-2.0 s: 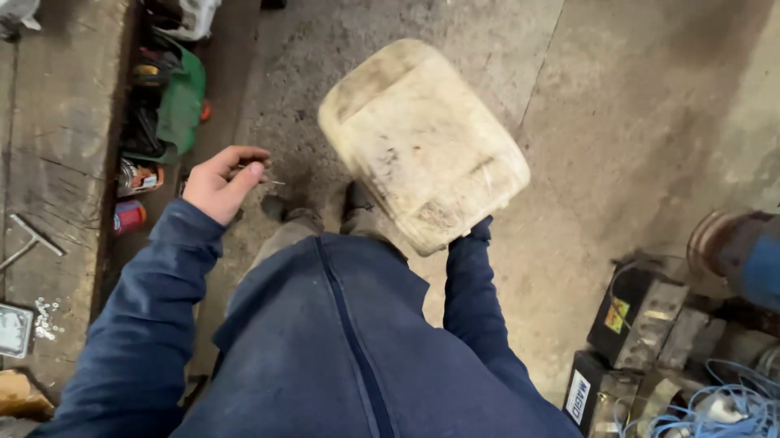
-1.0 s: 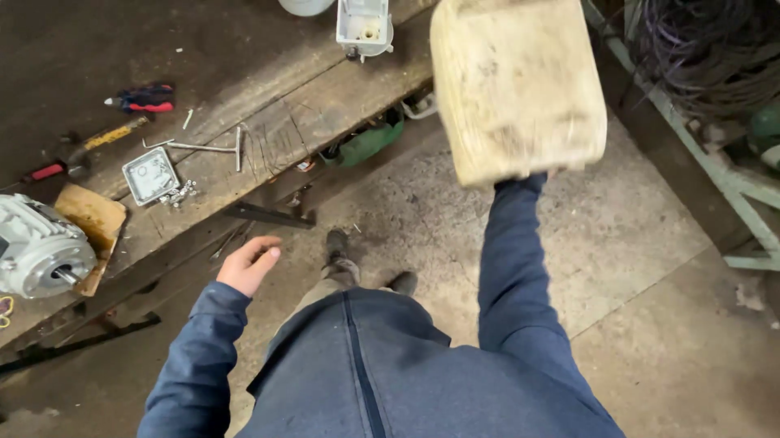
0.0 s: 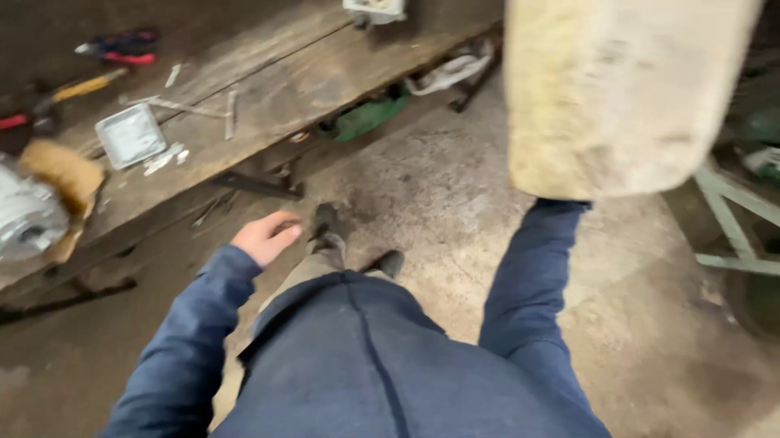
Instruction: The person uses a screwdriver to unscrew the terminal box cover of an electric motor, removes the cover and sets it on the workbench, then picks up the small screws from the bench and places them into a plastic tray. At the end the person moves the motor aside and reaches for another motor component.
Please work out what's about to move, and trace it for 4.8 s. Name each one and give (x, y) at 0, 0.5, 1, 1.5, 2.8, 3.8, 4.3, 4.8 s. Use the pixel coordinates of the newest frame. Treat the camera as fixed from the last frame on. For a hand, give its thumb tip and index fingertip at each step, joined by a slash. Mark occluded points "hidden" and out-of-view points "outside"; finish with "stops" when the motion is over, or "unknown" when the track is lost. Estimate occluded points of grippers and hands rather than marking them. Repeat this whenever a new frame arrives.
dirty cream cut-open plastic canister: (622, 79) (575, 82) (595, 115) (496, 204) (409, 59) (398, 51) (397, 84) (397, 84)
square grey terminal box cover: (130, 135) (130, 135) (130, 135) (130, 135) (130, 135) (323, 188) (316, 86) (328, 94)
left hand: (300, 231)/(300, 219) (311, 243)/(313, 233) (317, 236)/(318, 225) (354, 207)/(372, 209) (321, 246)/(306, 228) (333, 223)/(317, 169) (318, 130)/(307, 53) (349, 96)/(355, 68)
right hand: outside/(779, 269) (684, 152)/(684, 123) (670, 194)/(677, 172) (482, 314)/(486, 310) (457, 141)/(457, 133) (468, 114)/(469, 94) (504, 164)/(506, 157) (495, 155)/(496, 149)

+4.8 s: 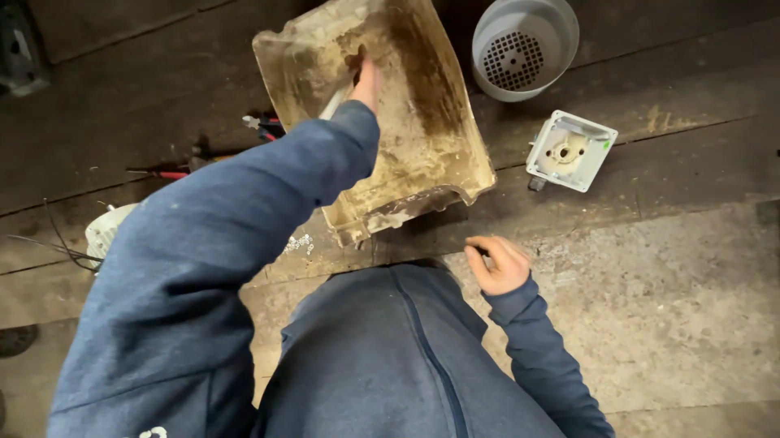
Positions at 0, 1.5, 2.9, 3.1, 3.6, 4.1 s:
square grey terminal box cover: (338, 97) (296, 210) (267, 210) stops
left hand: (360, 105)/(374, 77) (297, 242)/(253, 207) (302, 257)/(297, 241) (308, 256)/(305, 243) (310, 262)/(305, 243) (307, 260)/(299, 241)
right hand: (470, 246)/(473, 240) (343, 305)/(343, 292) (335, 260)/(325, 239) (336, 260)/(325, 245) (331, 252)/(329, 242) (325, 254)/(319, 239)

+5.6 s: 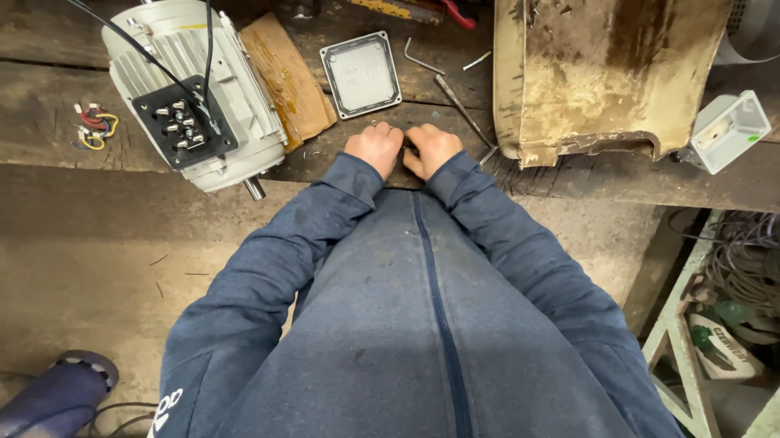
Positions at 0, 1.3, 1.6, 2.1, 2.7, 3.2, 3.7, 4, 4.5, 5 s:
bunch of small metal nuts and washers: (403, 137) (400, 141) (400, 141) (407, 143) (401, 139) (402, 140) (406, 140) (405, 140) (398, 140) (366, 86)
left hand: (393, 146)/(392, 143) (358, 135)/(360, 126) (380, 151)/(382, 125) (392, 157)/(395, 121) (392, 140)/(400, 127) (397, 140)/(398, 134) (398, 140)/(398, 135) (398, 138)/(398, 128) (376, 149)/(379, 140) (357, 97)/(359, 91)
right hand: (407, 152)/(412, 141) (416, 116)/(413, 102) (423, 163)/(426, 142) (414, 157)/(418, 122) (407, 149)/(413, 136) (407, 148)/(416, 135) (409, 145)/(417, 137) (407, 145)/(417, 134) (412, 142)/(416, 136) (374, 82)/(377, 72)

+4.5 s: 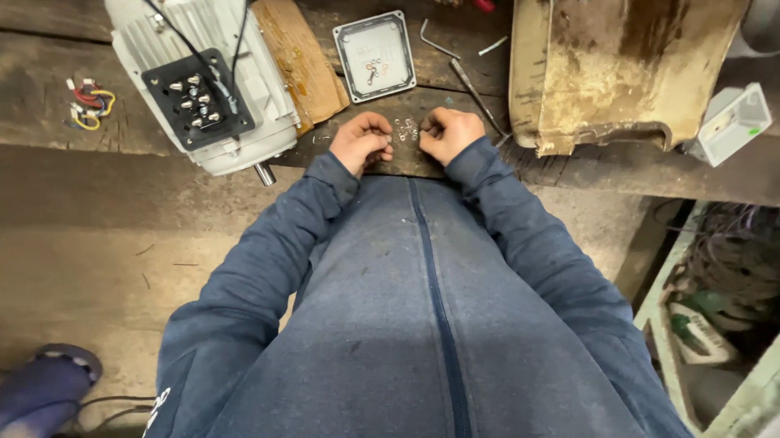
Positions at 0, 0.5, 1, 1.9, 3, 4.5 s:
bunch of small metal nuts and washers: (408, 130) (379, 73) (365, 61) stops
left hand: (385, 138)/(387, 129) (369, 84)/(371, 77) (371, 104)/(373, 96) (400, 129)/(398, 126) (380, 96)/(397, 107) (393, 139)/(394, 118)
right hand: (422, 133)/(427, 127) (389, 69)/(391, 58) (416, 82)/(413, 70) (411, 139)/(416, 130) (392, 126)/(392, 112) (403, 136)/(402, 117)

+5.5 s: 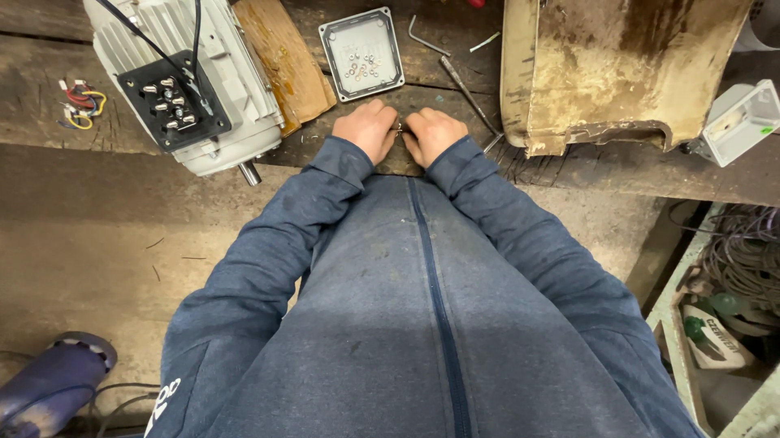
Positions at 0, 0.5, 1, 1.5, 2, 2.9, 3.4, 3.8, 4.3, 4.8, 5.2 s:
left hand: (394, 130)/(390, 121) (394, 129)/(389, 122) (367, 83)/(365, 73) (353, 83)/(354, 71) (387, 137)/(387, 117) (394, 129)/(392, 117) (397, 128)/(396, 113) (395, 136)/(397, 127) (390, 143)/(397, 128) (385, 138)/(387, 125) (386, 135)/(381, 128)
right hand: (406, 136)/(412, 128) (405, 132)/(415, 121) (384, 82)/(391, 70) (392, 53)/(383, 43) (438, 135)/(440, 120) (430, 131)/(431, 122) (412, 137)/(415, 124) (404, 141)/(410, 125) (399, 135)/(409, 135) (398, 137)/(405, 130) (395, 139)/(403, 129)

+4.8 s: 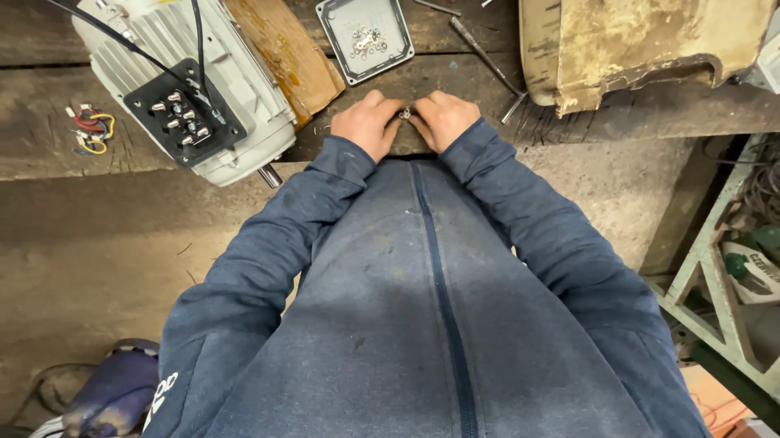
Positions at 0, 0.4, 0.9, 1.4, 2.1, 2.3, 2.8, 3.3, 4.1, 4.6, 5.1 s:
right hand: (411, 119)/(418, 111) (408, 121)/(415, 110) (401, 118)/(410, 106) (404, 115)/(411, 106) (396, 36)/(387, 29) (393, 33)/(381, 25) (442, 111)/(445, 98) (438, 117)/(439, 105) (434, 126)/(434, 116) (423, 121)/(423, 110) (424, 112)/(426, 103)

